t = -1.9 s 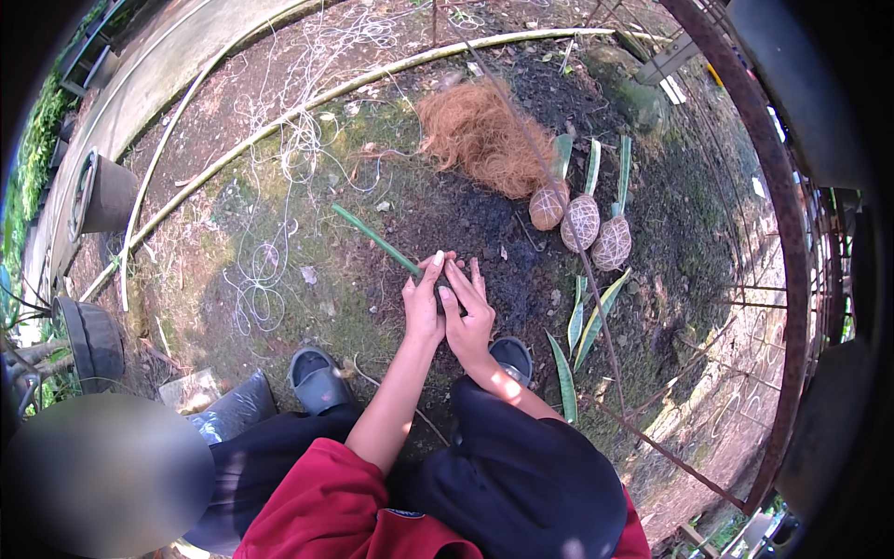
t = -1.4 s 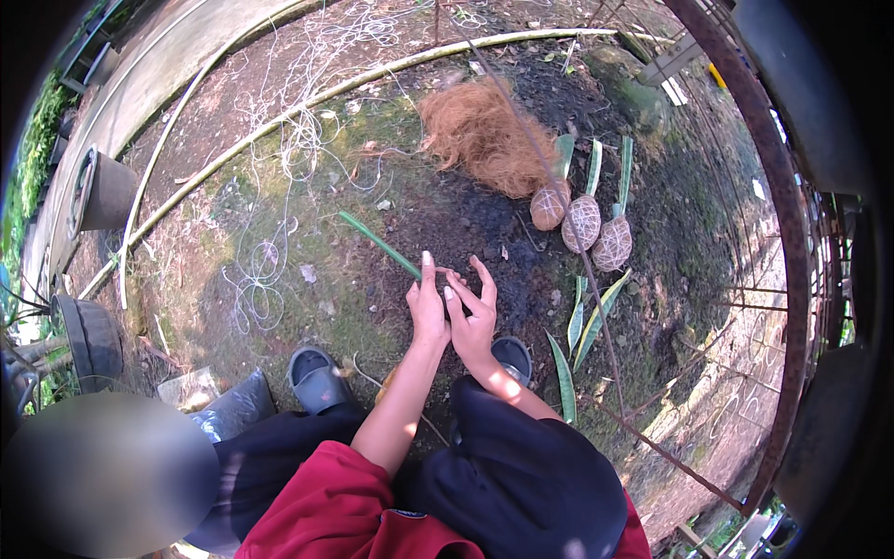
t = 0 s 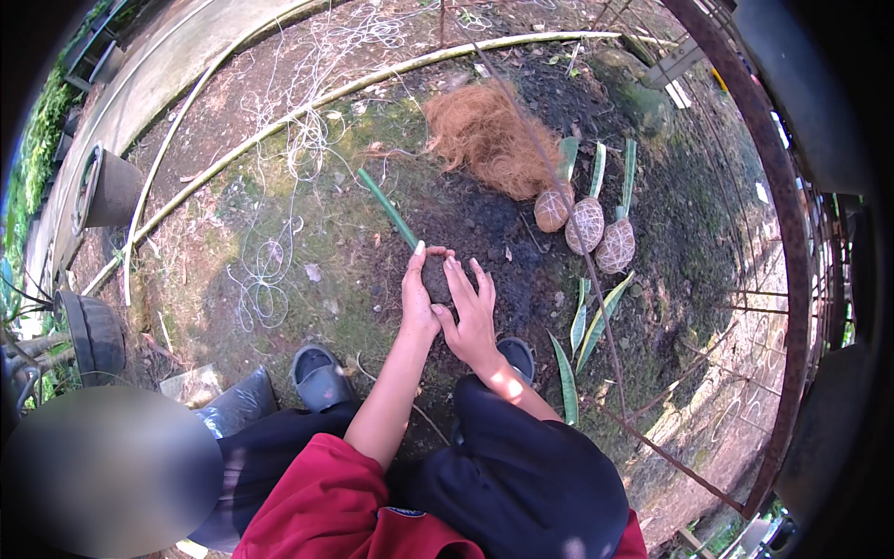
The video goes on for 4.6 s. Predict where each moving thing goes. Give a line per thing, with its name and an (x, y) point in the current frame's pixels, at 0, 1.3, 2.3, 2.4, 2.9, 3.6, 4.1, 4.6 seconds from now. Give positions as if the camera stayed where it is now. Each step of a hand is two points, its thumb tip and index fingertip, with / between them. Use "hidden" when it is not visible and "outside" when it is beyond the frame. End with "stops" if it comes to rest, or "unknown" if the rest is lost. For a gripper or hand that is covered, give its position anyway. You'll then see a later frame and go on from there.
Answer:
soil ball with snake plant leaf: (434, 275) (439, 279) (425, 281) (419, 283) (429, 291) (447, 290) stops
left hand: (416, 247)/(437, 251) (417, 248)/(443, 263) (416, 251)/(435, 265) (406, 253)/(427, 264) (429, 260)/(432, 271) (443, 261)/(460, 257) (453, 272)/(456, 265) (449, 272)/(445, 269)
right hand: (434, 307)/(449, 263) (443, 309)/(448, 274) (474, 269)/(482, 243) (500, 250)/(502, 230) (493, 265)/(494, 250) (474, 277)/(469, 264) (463, 282)/(467, 268) (454, 287)/(459, 272)

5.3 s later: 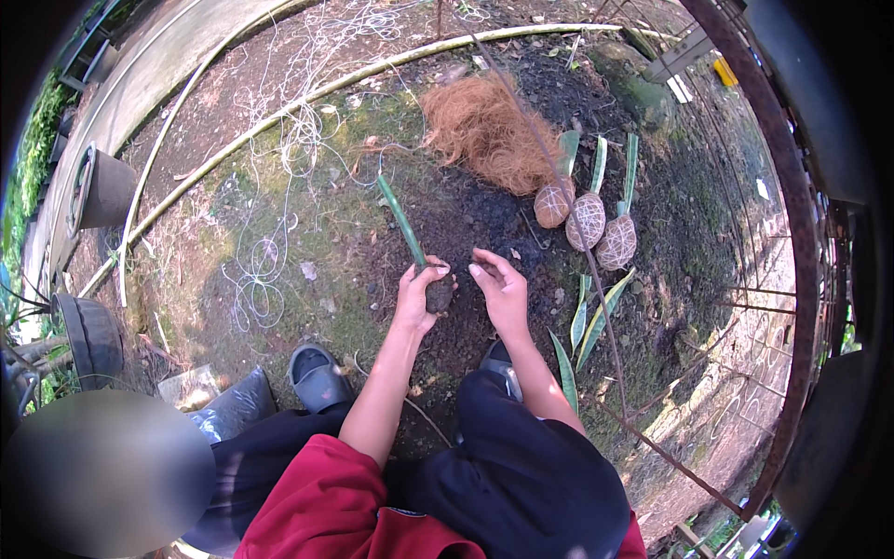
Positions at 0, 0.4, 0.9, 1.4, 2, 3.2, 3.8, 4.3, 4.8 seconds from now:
soil ball with snake plant leaf: (436, 291) (443, 297) (450, 301) (444, 298) (448, 283) (446, 279) (445, 277) (447, 272) (443, 270)
left hand: (441, 270)/(438, 261) (449, 270)/(455, 265) (462, 280)/(462, 273) (453, 272)/(452, 269) (414, 246)/(459, 255) (443, 252)/(453, 250) (432, 248)/(449, 252) (436, 244)/(449, 249) (432, 240)/(445, 244)
right hand: (472, 269)/(475, 252) (458, 276)/(442, 261) (459, 280)/(448, 261) (457, 283)/(447, 256) (444, 307)/(455, 269) (446, 302)/(460, 262) (447, 294)/(453, 260) (444, 296)/(459, 257) (441, 290)/(462, 249)

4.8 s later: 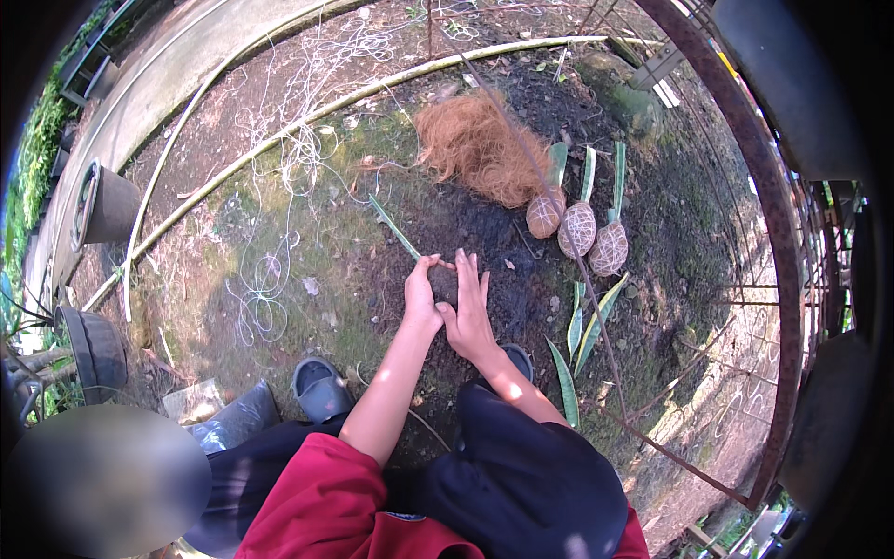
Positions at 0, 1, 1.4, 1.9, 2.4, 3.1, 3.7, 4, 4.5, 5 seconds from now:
right hand: (440, 301)/(459, 260) (438, 308)/(428, 279) (440, 307)/(444, 272) (441, 306)/(449, 273) (451, 296)/(469, 258) (439, 310)/(446, 275) (438, 310)/(439, 279) (446, 310)/(439, 283) (447, 313)/(448, 288) (449, 314)/(440, 297)

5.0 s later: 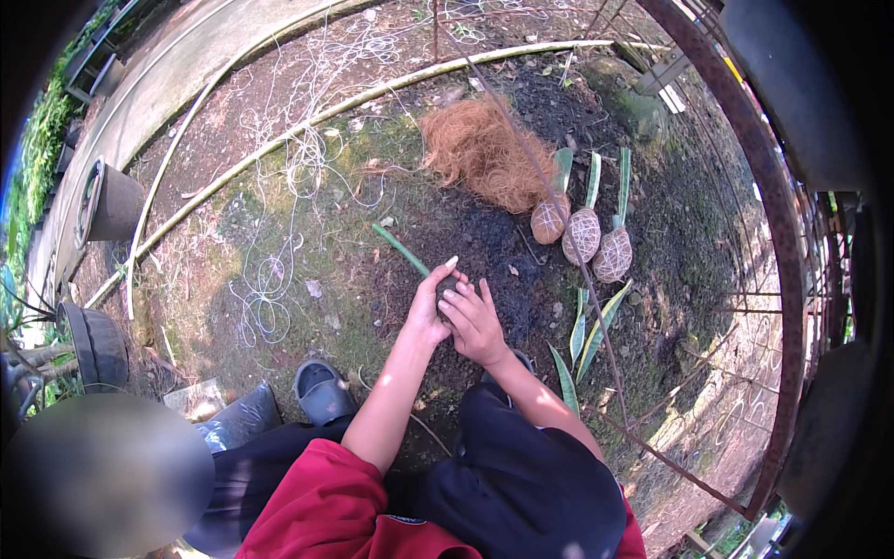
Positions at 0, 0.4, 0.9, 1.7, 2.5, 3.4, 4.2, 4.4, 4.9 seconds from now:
soil ball with snake plant leaf: (444, 292) (442, 288) (451, 274) (452, 277) (436, 224) (418, 181) (383, 176) (389, 183) (439, 199)
large clump of brown coconut fiber: (486, 152) (486, 152) (486, 152) (486, 152) (484, 147) (467, 143) (435, 144) (456, 145) (557, 155)
left hand: (447, 262)/(451, 273) (445, 261)/(446, 274) (431, 246)/(455, 252) (451, 247)/(461, 252) (440, 203)/(443, 207) (438, 167)/(413, 156) (390, 149)/(372, 147) (385, 153)/(370, 147) (445, 171)/(445, 163)
right hand: (450, 319)/(441, 303) (451, 318)/(436, 304) (460, 298)/(465, 268) (456, 302)/(467, 265) (494, 195)/(499, 177) (486, 179)/(503, 140) (465, 158)/(480, 119) (493, 132)/(516, 110) (590, 157)/(587, 147)

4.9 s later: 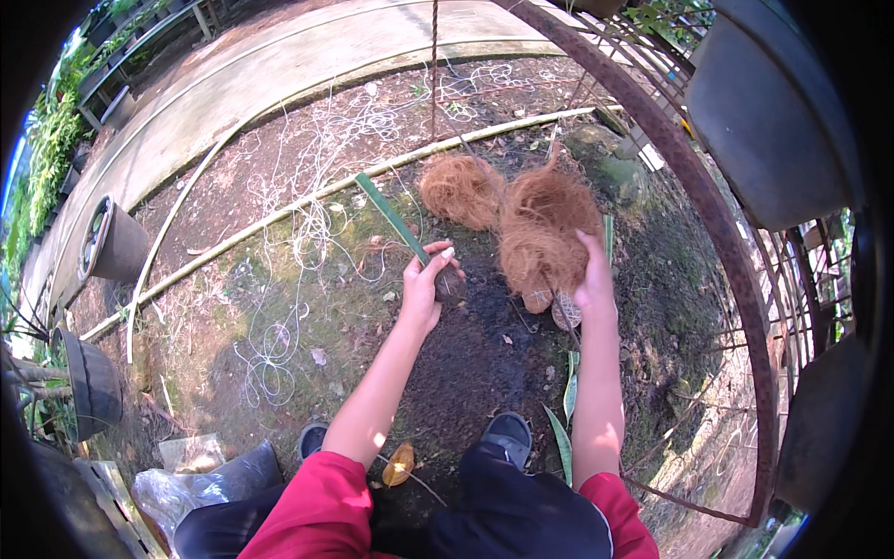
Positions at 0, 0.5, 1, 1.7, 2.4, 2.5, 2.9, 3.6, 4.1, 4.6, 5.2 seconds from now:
soil ball with snake plant leaf: (440, 277) (472, 279) (480, 309) (417, 300) (337, 298) (333, 302) (328, 338) (412, 342) (383, 333) (346, 361) (362, 330)
large clump of brown coconut fiber: (546, 232) (494, 293) (482, 316) (438, 314) (373, 314) (364, 325) (358, 340) (427, 351) (385, 332) (357, 380) (384, 339)
left hand: (446, 251)/(446, 243) (483, 248)/(478, 255) (501, 304)/(488, 284) (417, 321)/(399, 268) (325, 316)/(321, 261) (316, 332)/(320, 274) (312, 333)/(303, 298) (436, 383)/(396, 280) (369, 321)/(392, 290) (338, 351)/(351, 312) (376, 352)/(373, 305)
right hand: (576, 232)/(573, 221) (541, 285)/(509, 264) (503, 294)/(480, 276) (471, 297)/(460, 288) (391, 297)/(374, 259) (362, 291)/(343, 242) (386, 375)/(417, 296) (433, 343)/(472, 281) (367, 383)/(396, 312) (409, 370)/(374, 317) (421, 345)/(442, 294)

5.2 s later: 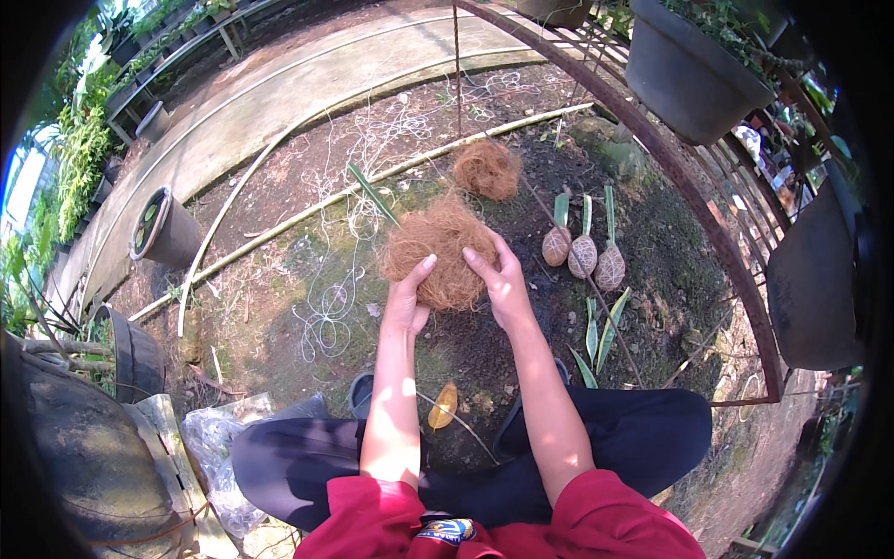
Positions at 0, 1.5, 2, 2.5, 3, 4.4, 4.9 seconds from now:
soil ball with snake plant leaf: (423, 249) (432, 258) (430, 272) (451, 264) (447, 266) (436, 262) (464, 261)
large clump of brown coconut fiber: (440, 253) (450, 260) (460, 268) (475, 262) (476, 264) (469, 260) (484, 254)
left hand: (435, 262)/(428, 238) (450, 265)/(426, 242) (450, 278)/(416, 242) (477, 277)/(446, 241) (470, 273)/(446, 248) (460, 273)/(437, 245) (486, 272)/(462, 240)
right hand: (468, 249)/(479, 222) (457, 267)/(465, 248) (498, 258)/(488, 248) (485, 257)/(484, 247) (501, 257)/(502, 249) (493, 251)/(489, 244) (512, 233)/(506, 229)

